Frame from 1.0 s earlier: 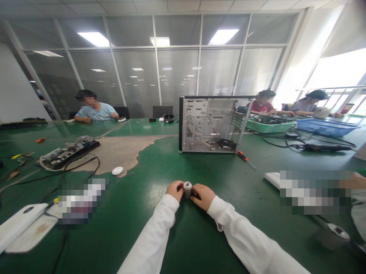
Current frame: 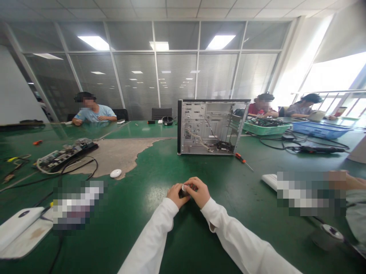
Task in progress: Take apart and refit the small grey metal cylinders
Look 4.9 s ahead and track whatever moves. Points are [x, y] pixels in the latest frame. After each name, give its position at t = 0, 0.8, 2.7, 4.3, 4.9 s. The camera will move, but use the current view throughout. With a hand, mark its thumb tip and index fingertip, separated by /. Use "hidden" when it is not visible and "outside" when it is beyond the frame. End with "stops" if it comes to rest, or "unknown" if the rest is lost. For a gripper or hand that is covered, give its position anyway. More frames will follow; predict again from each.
small grey metal cylinder: [184, 190] [185, 189] [185, 191] [353, 260] [314, 229]
right hand: [186, 187]/[185, 186] [192, 180]/[190, 181] [205, 179]/[204, 177] [334, 253]/[352, 240] [313, 228]/[342, 222]

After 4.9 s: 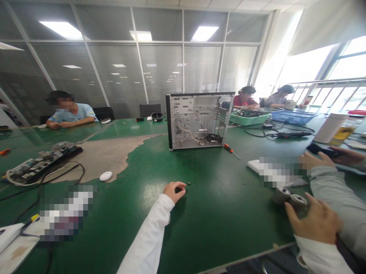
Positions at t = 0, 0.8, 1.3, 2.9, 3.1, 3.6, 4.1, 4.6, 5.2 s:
small grey metal cylinder: [281, 196] [281, 196] [281, 196] [279, 196] [276, 194] [218, 179] [178, 186] stops
tiny dark metal insert: [189, 183] [244, 187] [288, 191] hidden hidden hidden hidden hidden hidden
left hand: [183, 191]/[186, 186] [181, 189]/[183, 184] [180, 189]/[183, 184] [180, 189]/[183, 185] [180, 189]/[183, 185] [179, 189]/[182, 183] [165, 186]/[169, 178] [167, 185]/[173, 180] [168, 185]/[173, 181]
right hand: [288, 202]/[309, 194] [194, 190]/[189, 192] [290, 199]/[289, 191] [276, 192]/[275, 185] [273, 192]/[272, 186] [219, 181]/[216, 171] [185, 194]/[181, 174] [191, 181]/[184, 176] [189, 179]/[184, 172]

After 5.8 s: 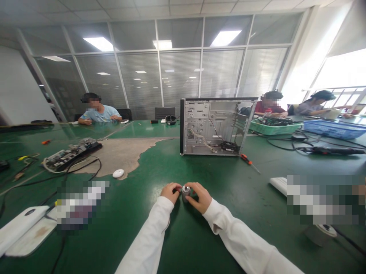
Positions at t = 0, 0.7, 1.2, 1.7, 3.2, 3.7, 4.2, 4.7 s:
small grey metal cylinder: [186, 193] [188, 192] [187, 191] [190, 189] [190, 187] [187, 186] [185, 188] [183, 187]
left hand: [177, 192]/[182, 189] [177, 194]/[182, 189] [185, 197]/[186, 184] [189, 195]/[190, 183] [191, 194]/[189, 187] [188, 191]/[186, 186] [187, 189]/[184, 185] [184, 186]/[180, 183]
right hand: [190, 198]/[185, 187] [187, 193]/[189, 185] [193, 185]/[194, 185] [193, 183]/[188, 187] [191, 187]/[188, 192] [192, 185]/[186, 194] [190, 187]/[186, 197] [190, 192]/[187, 194]

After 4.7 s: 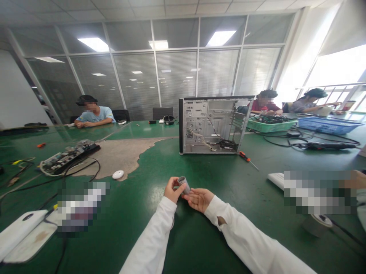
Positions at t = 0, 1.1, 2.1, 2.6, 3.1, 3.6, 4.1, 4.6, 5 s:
tiny dark metal insert: hidden hidden hidden hidden hidden [187, 185] [194, 175] [196, 191] [197, 192]
left hand: [185, 185]/[181, 181] [186, 189]/[182, 186] [190, 198]/[186, 191] [167, 188]/[170, 184] [161, 189]/[161, 187] [162, 189]/[162, 187] stops
right hand: [191, 190]/[189, 192] [193, 192]/[194, 179] [195, 196]/[189, 182] [202, 186]/[203, 180] [202, 185]/[202, 180] [190, 188]/[188, 185] [196, 178]/[195, 177] [198, 193]/[197, 192] [214, 174]/[216, 176]

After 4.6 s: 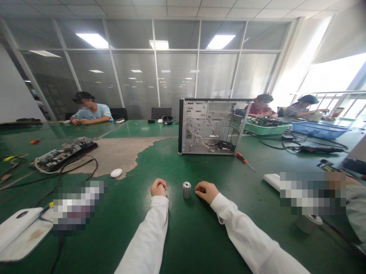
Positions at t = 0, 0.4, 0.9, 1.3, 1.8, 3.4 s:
right hand: [197, 192]/[196, 191] [213, 173]/[215, 175] [214, 174]/[216, 175] [212, 174]/[214, 175] [201, 188]/[198, 176] unknown

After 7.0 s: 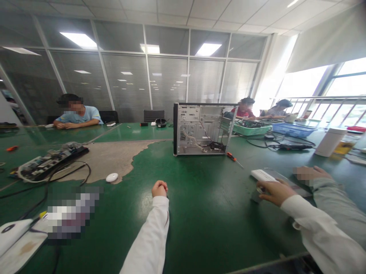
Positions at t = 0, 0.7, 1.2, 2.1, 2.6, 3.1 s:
left hand: [163, 188]/[164, 186] [166, 188]/[166, 186] [169, 189]/[171, 187] [181, 191]/[182, 186] [188, 194]/[182, 180] [183, 190]/[178, 176]

